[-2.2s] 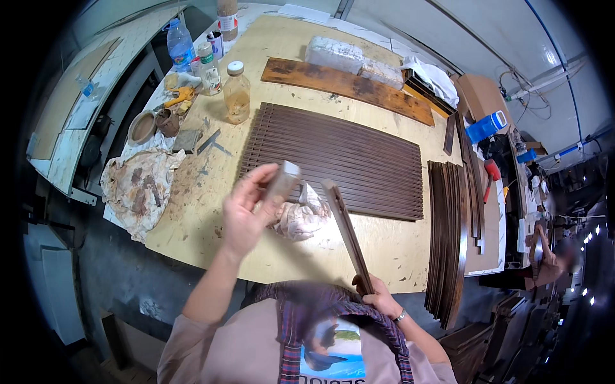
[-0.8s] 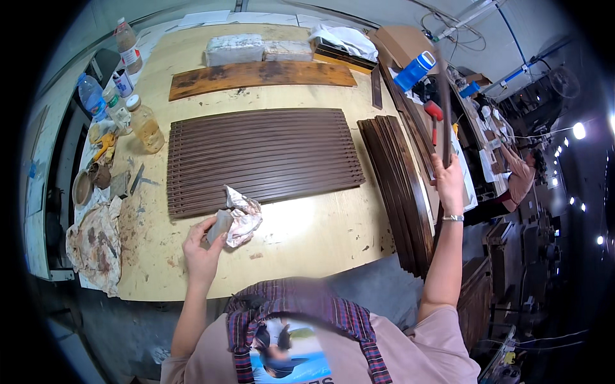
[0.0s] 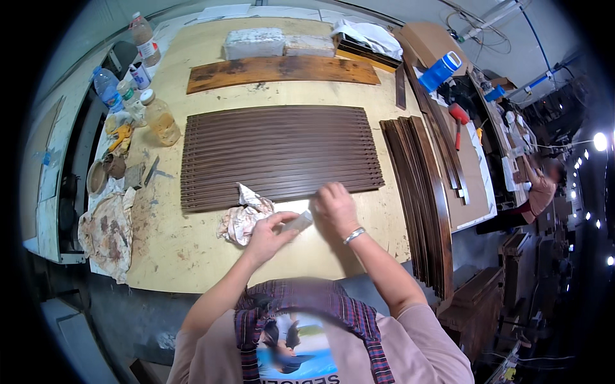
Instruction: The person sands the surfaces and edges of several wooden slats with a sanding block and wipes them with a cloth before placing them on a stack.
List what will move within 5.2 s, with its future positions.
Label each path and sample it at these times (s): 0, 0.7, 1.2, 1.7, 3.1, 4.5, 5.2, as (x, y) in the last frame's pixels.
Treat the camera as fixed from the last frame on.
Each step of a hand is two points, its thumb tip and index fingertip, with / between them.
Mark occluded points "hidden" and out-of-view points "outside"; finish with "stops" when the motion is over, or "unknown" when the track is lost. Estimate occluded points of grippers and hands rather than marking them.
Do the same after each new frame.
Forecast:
grey sanding block: (298, 223) (163, 224) (205, 222) (187, 203) (279, 238) (127, 223) (127, 223)
small stained white cloth: (244, 217) (244, 217) (244, 217) (244, 217) (244, 217) (294, 178) (297, 227)
dark wooden slat: (286, 199) (288, 217) (306, 248) (303, 251) (393, 181) (326, 170) (337, 153)
left hand: (291, 232)/(292, 216) (170, 231)/(163, 216) (212, 227)/(215, 205) (205, 208)/(203, 190) (280, 237)/(276, 219) (273, 191)/(287, 170) (273, 240)/(282, 238)
right hand: (323, 200)/(325, 193) (304, 224)/(311, 217) (345, 278)/(354, 265) (344, 290)/(348, 273) (438, 159)/(423, 151) (351, 146)/(325, 144) (361, 132)/(325, 134)

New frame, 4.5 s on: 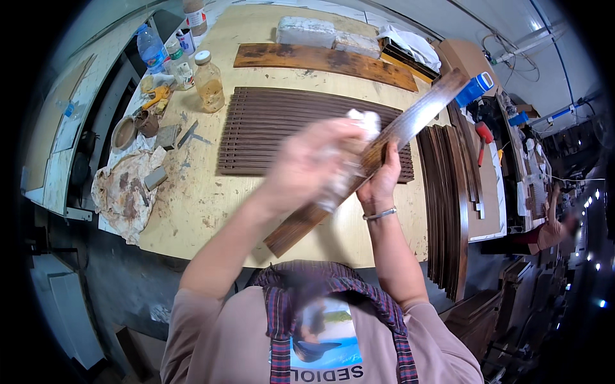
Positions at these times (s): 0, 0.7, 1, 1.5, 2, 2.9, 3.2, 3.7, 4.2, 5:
small stained white cloth: (346, 158) (345, 209) (343, 194) (346, 206) (343, 203) hidden hidden hidden (349, 203) (345, 232)
dark wooden slat: (370, 158) (384, 145) (373, 140) (363, 142) (359, 140) (347, 133) (346, 133) (346, 133) (342, 129) (367, 136)
left hand: (333, 164)/(351, 146) (316, 214)/(326, 214) (342, 215)/(338, 189) (341, 217)/(337, 197) (336, 219)/(335, 201) (340, 169)/(341, 173) (337, 174)/(339, 176) (336, 202)/(336, 180) (329, 209)/(329, 185) (314, 241)/(331, 233)
right hand: (400, 139)/(377, 133) (409, 129)/(377, 125) (402, 122)/(364, 122) (388, 123)/(350, 127) (383, 123)/(343, 129) (370, 122)/(328, 135) (369, 124)/(327, 138) (365, 126)/(326, 139) (353, 130)/(320, 141) (379, 132)/(354, 135)

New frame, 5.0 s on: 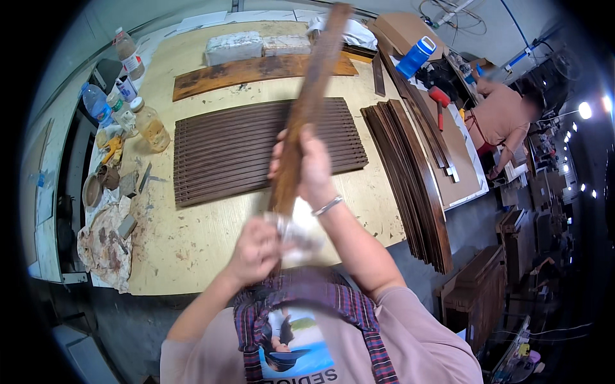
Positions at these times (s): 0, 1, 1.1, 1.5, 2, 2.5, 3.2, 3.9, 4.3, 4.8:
small stained white cloth: (293, 235) (267, 233) (268, 233) (266, 236) (269, 242) (273, 232) (247, 167) (286, 247) (160, 187) (252, 167)
dark wooden slat: (298, 134) (348, 139) (348, 139) (347, 142) (349, 150) (345, 150) (315, 249) (297, 266) (328, 258) (321, 263)
left hand: (276, 249)/(288, 238) (275, 224)/(281, 218) (275, 225)/(281, 217) (276, 234)/(281, 219) (278, 245)/(282, 221) (284, 233)/(282, 232) (231, 172)/(234, 152) (263, 259)/(261, 251) (175, 195)/(181, 176) (230, 181)/(243, 169)
right hand: (309, 127)/(285, 138) (370, 117)/(342, 120) (369, 117)/(342, 121) (370, 119)/(344, 122) (375, 122)/(351, 124) (362, 129)/(340, 131) (305, 221)/(302, 250) (298, 272)/(297, 261) (330, 272)/(331, 265) (330, 287)/(321, 279)

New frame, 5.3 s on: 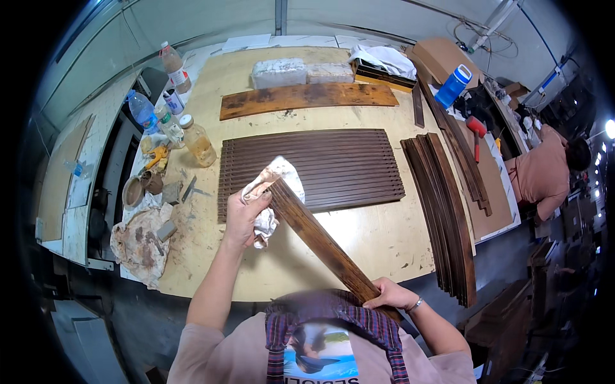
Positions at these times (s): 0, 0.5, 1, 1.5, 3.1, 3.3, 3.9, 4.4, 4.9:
grey sanding block: (166, 230) (166, 230) (166, 230) (165, 228) (181, 217) (230, 217) (244, 210) (289, 238) (178, 211)
small stained white cloth: (271, 195) (266, 211) (275, 239) stops
dark wooden slat: (336, 259) (358, 257) (326, 257) (335, 239) (321, 251) (319, 252) (322, 252) (324, 257) (315, 256)
left hand: (268, 191)/(272, 184) (262, 200)/(268, 193) (271, 224)/(267, 215) (180, 230)/(175, 224) (185, 233)/(176, 221) (223, 234)/(211, 217) (236, 229)/(223, 215) (276, 251)/(270, 240) (236, 225)/(216, 196)
right hand: (363, 308)/(359, 297) (370, 289)/(363, 275) (358, 302)/(352, 289) (355, 282)/(349, 285) (354, 281)/(350, 290) (353, 282)/(350, 291) (357, 286)/(351, 297) (352, 284)/(348, 293) (347, 288)/(343, 293)

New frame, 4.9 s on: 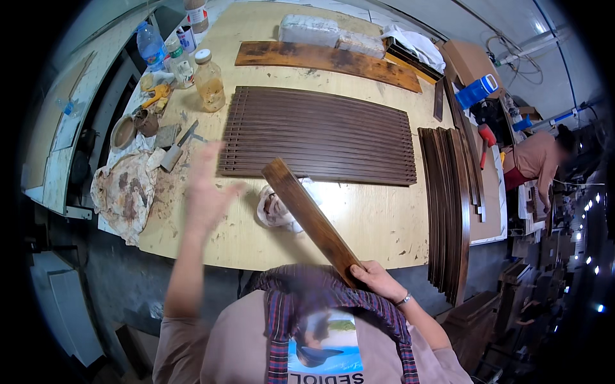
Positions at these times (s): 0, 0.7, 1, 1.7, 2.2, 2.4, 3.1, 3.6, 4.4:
small stained white cloth: (281, 206) (281, 206) (281, 206) (282, 201) (279, 202) (280, 201) (270, 210) (266, 214) (279, 203)
dark wooden slat: (319, 228) (320, 234) (321, 232) (407, 189) (419, 194) stops
row of dark wooden slats: (319, 132) (319, 132) (319, 132) (319, 132) (319, 132) (319, 132) (319, 144) (310, 146) (301, 132)
left hand: (241, 183)/(223, 145) (289, 208)/(291, 166) (285, 193)/(280, 160) (265, 205)/(264, 190) (264, 208)/(263, 192) (264, 210)/(263, 193) (261, 215)/(259, 202) (260, 218)/(258, 203) (270, 211)/(266, 195)
right hand: (351, 268)/(343, 272) (349, 269)/(343, 274) (352, 269)/(345, 276) (407, 214)/(417, 206) (412, 195)/(423, 190) (408, 166)/(416, 159) (410, 121)/(400, 115) (400, 123)/(388, 115) (338, 185)/(347, 174)

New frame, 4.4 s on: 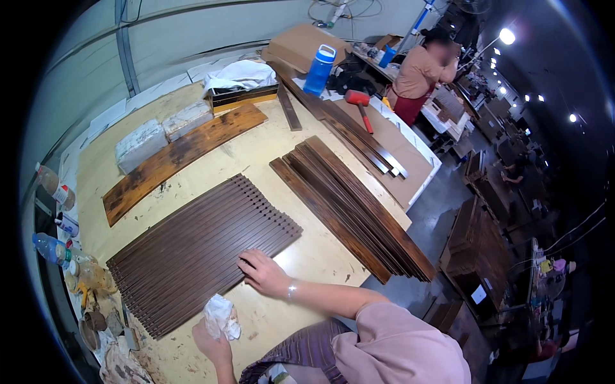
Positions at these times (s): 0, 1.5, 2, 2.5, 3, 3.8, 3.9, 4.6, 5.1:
grey sanding block: (132, 339) (132, 339) (132, 339) (132, 339) (132, 339) (127, 333) (130, 336) (137, 326) (157, 326)
small stained white cloth: (221, 317) (124, 340) (103, 331) (225, 344) (164, 314) (174, 337) stops
dark wooden slat: (233, 282) (226, 325) (210, 295) (178, 204) (196, 289) (222, 312) (216, 317) (247, 317) (256, 331)
left hand: (220, 328)/(207, 318) (143, 341)/(143, 337) (121, 339)/(104, 329) (222, 345)/(228, 343) (165, 292)/(159, 281) (135, 332)/(124, 329) (138, 340)/(126, 335) (145, 340)/(131, 324) (159, 333)/(155, 319)
right hand: (247, 277)/(244, 264) (282, 326)/(293, 322) (262, 311)/(272, 310) (185, 203)/(174, 211) (218, 288)/(233, 302) (282, 340)/(276, 326) (281, 343)/(274, 329) (307, 333)/(300, 314) (316, 326)/(308, 316)

